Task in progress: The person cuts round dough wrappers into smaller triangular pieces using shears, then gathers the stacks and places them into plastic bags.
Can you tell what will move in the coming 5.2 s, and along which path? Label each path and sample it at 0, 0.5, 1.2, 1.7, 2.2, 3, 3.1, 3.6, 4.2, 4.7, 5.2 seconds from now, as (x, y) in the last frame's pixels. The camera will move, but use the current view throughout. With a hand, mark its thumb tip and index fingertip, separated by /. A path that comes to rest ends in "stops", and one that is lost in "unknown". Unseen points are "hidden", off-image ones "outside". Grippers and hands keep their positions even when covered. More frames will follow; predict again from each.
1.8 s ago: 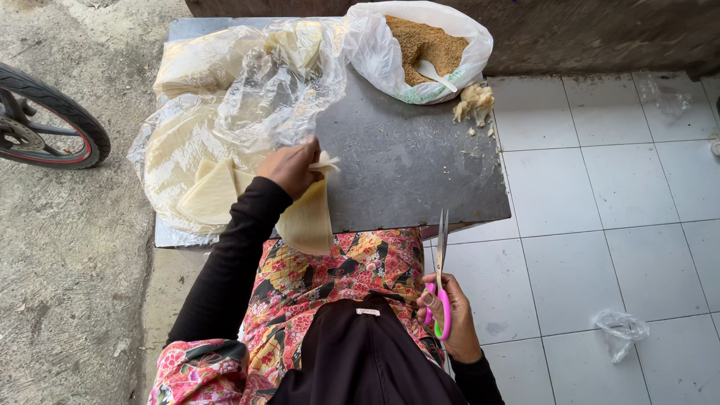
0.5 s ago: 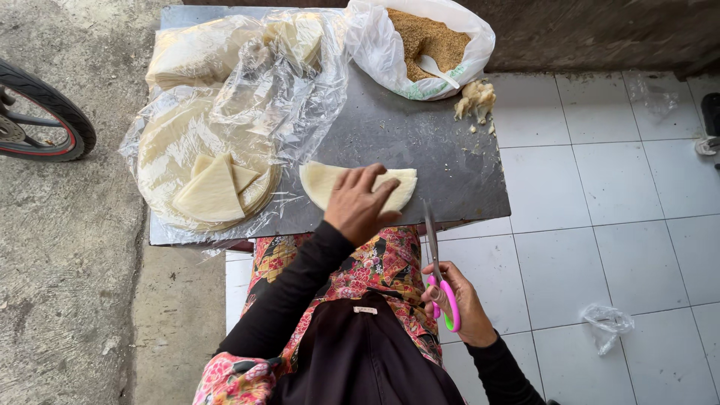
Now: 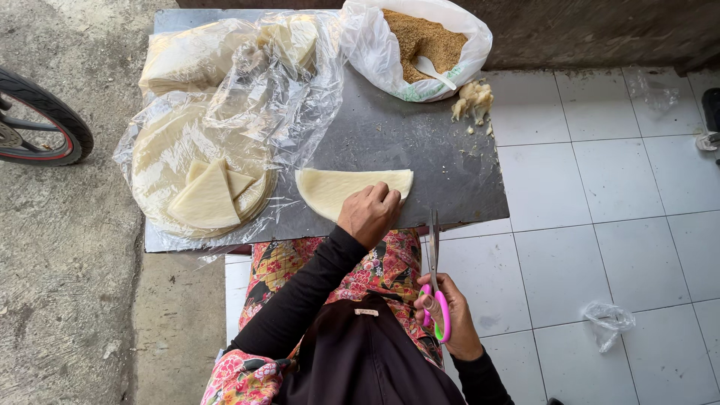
pink and green handled scissors: (434, 288) (428, 295) (418, 276) (416, 277) (407, 260) (400, 257) (400, 257) (398, 257) (398, 254) (396, 240) (398, 238)
folded dough wrapper stack: (351, 189) (366, 196) (351, 192) stops
left hand: (398, 203)/(389, 202) (368, 188)/(362, 171) (368, 232)/(369, 209) (362, 223)/(363, 207) (365, 228)/(369, 210) (367, 228)/(369, 211) (367, 227)/(369, 211) (357, 223)/(359, 202) (357, 215)/(359, 203) stops
right hand: (425, 295)/(420, 283) (422, 307)/(415, 291) (430, 270)/(406, 278) (417, 283)/(407, 280) (397, 267)/(397, 265) (391, 266)/(391, 268) (390, 265)/(391, 268) (385, 262)/(390, 271) (389, 260)/(391, 266) (380, 249)/(390, 254) (386, 247)/(393, 252)

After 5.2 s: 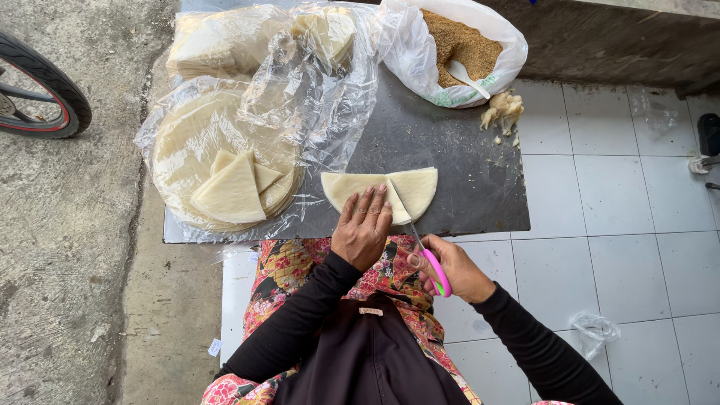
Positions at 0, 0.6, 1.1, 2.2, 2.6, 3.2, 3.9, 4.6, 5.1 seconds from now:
pink and green handled scissors: (423, 247) (419, 235) (450, 261) (409, 313) (409, 293) (399, 275) (397, 271) (397, 270) (396, 264)
folded dough wrapper stack: (380, 192) (382, 192) (386, 203) (367, 211) (365, 210) (366, 213) stops
left hand: (383, 219)/(385, 204) (385, 219)/(387, 203) (377, 201)/(373, 176) (352, 206)/(344, 185) (354, 213)/(337, 179) (354, 223)/(339, 180) (356, 229)/(340, 194) (350, 227)/(346, 212) (352, 228)/(347, 211)
right hand: (412, 256)/(415, 260) (405, 248)/(415, 252) (450, 271)/(437, 264) (409, 333)/(400, 317) (407, 303)/(395, 295) (391, 287)/(387, 277) (390, 285)/(389, 278) (392, 285)/(390, 275) (381, 276)/(387, 271)

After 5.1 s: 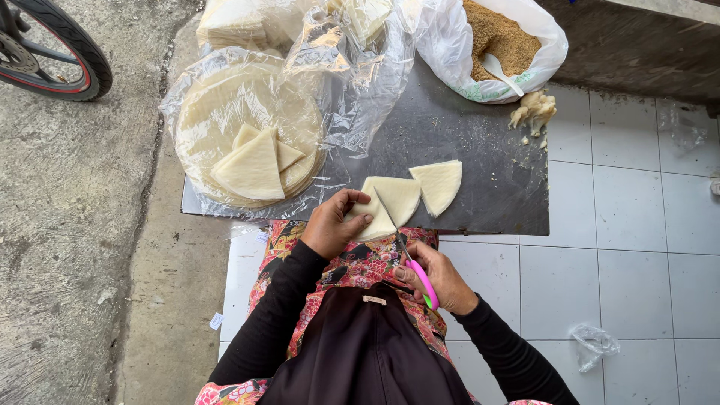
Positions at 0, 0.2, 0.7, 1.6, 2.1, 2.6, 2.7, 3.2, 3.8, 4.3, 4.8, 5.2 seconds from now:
pink and green handled scissors: (409, 259) (410, 256) (406, 245) (405, 237) (438, 275) (461, 285) (462, 286) (470, 290) (471, 297) (504, 288) (507, 270) (421, 247)
folded dough wrapper stack: (382, 207) (381, 207) (380, 208) (379, 207) (370, 215) (397, 193) (400, 195) (399, 198) (442, 180) (440, 184) (431, 224) (361, 267)
left hand: (369, 218)/(365, 201) (369, 218)/(365, 201) (368, 219)/(366, 203) (367, 219)/(366, 203) (356, 223)/(359, 201) (390, 202)/(392, 184) (394, 202)/(394, 186) (388, 209)/(372, 188) (440, 178)/(427, 149) (430, 187)/(412, 159) (421, 218)/(419, 197) (364, 251)/(371, 234)
right hand: (394, 269)/(400, 264) (400, 269)/(403, 263) (396, 258)/(403, 252) (391, 255)/(406, 242) (431, 290)/(424, 273) (450, 291)/(445, 278) (449, 291)/(445, 278) (454, 293)/(452, 281) (455, 298)/(454, 286) (482, 292)/(490, 274) (476, 277)/(485, 255) (401, 262)/(407, 237)

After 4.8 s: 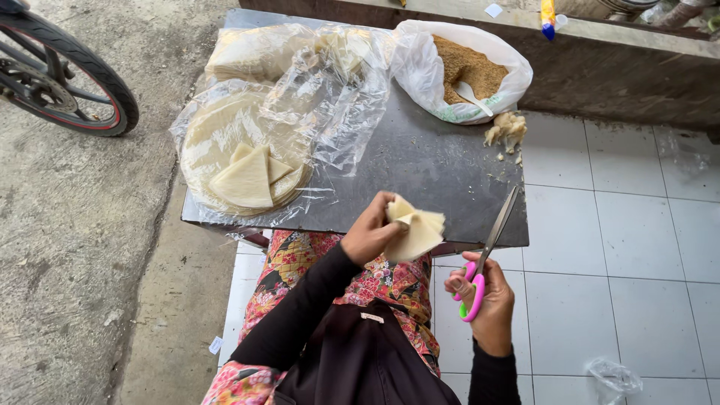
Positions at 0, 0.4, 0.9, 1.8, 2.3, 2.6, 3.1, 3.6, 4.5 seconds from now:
pink and green handled scissors: (479, 268) (402, 246) (477, 197) (473, 193) stops
folded dough wrapper stack: (413, 230) (339, 268) (266, 243) (264, 168) (270, 170) (252, 180) (241, 210) (277, 223) (364, 122)
pile of triangular dough pieces: (248, 175) (248, 175) (248, 175) (248, 175) (248, 175) (267, 175) (254, 181) (278, 200) hidden
clear plastic bag of dough triangles: (334, 92) (334, 92) (334, 92) (334, 92) (334, 92) (334, 92) (334, 92) (334, 92) (356, 85)
left hand: (404, 224)/(402, 204) (349, 252)/(356, 238) (283, 235)/(252, 198) (279, 175)/(264, 147) (281, 180)/(262, 158) (267, 189)/(252, 169) (259, 219)/(256, 200) (294, 215)/(286, 191) (355, 111)/(352, 105)
right hand: (454, 278)/(463, 258) (383, 264)/(390, 241) (464, 217)/(493, 197) (475, 214)/(489, 194) (354, 219)/(363, 192) (287, 178)/(296, 154) (275, 175)/(278, 165) (296, 180)/(296, 168) (350, 157)/(353, 148)

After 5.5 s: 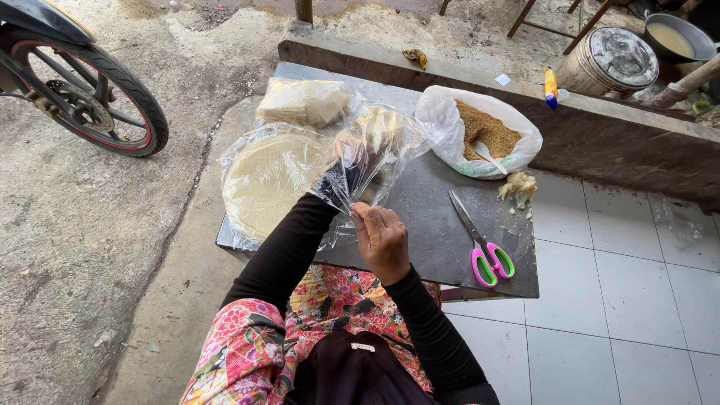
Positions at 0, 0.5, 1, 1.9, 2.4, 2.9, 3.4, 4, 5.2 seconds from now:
folded dough wrapper stack: (372, 174) (370, 190) (374, 183) (372, 168) (370, 177) (371, 168) (358, 164) stops
clear plastic bag of dough triangles: (377, 152) (376, 156) (374, 158) (379, 158) (378, 170) (373, 161) (370, 176) stops
stack of round dough wrappers: (276, 183) (276, 183) (276, 183) (276, 183) (276, 183) (276, 183) (276, 183) (278, 197) (277, 333)
clear plastic wrapper bag: (273, 181) (273, 181) (273, 181) (273, 181) (273, 181) (273, 181) (273, 181) (276, 202) (289, 320)
left hand: (376, 157)/(375, 141) (371, 173)/(378, 163) (368, 162)/(369, 137) (371, 153)/(361, 138) (378, 262)/(375, 232) (387, 274)/(377, 242) (356, 278)/(352, 256) (252, 262)/(254, 265) (269, 330)/(280, 308)
right hand: (353, 214)/(356, 206) (359, 227)/(369, 218) (366, 225)/(370, 223) (408, 224)/(406, 228) (374, 260)/(367, 243) (368, 200)/(377, 174) (362, 216)/(368, 191) (302, 285)/(303, 255) (342, 304)/(337, 298)

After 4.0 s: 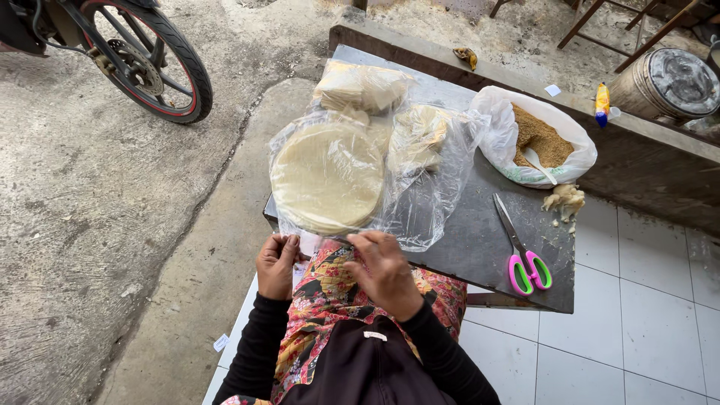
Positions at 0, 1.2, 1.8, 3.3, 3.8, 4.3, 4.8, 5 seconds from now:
stack of round dough wrappers: (327, 178) (321, 306) (337, 306) (354, 309) (356, 305) (356, 302) (357, 299) (359, 295)
clear plastic wrapper bag: (325, 182) (335, 294) (352, 298) (373, 300) (375, 302) (377, 303) (378, 301) (378, 297)
left hand: (294, 238)/(295, 242) (311, 303)/(323, 284) (336, 292)/(344, 277) (345, 303)/(365, 290) (351, 299)/(363, 283) (356, 291)/(366, 275) (358, 296)/(364, 278) (328, 300)/(337, 275)
right hand: (347, 265)/(353, 236) (382, 290)/(378, 283) (416, 296)/(419, 289) (403, 295)/(400, 291) (396, 321)/(387, 292) (393, 311)/(382, 281) (377, 308)/(373, 288) (393, 312)/(388, 287)

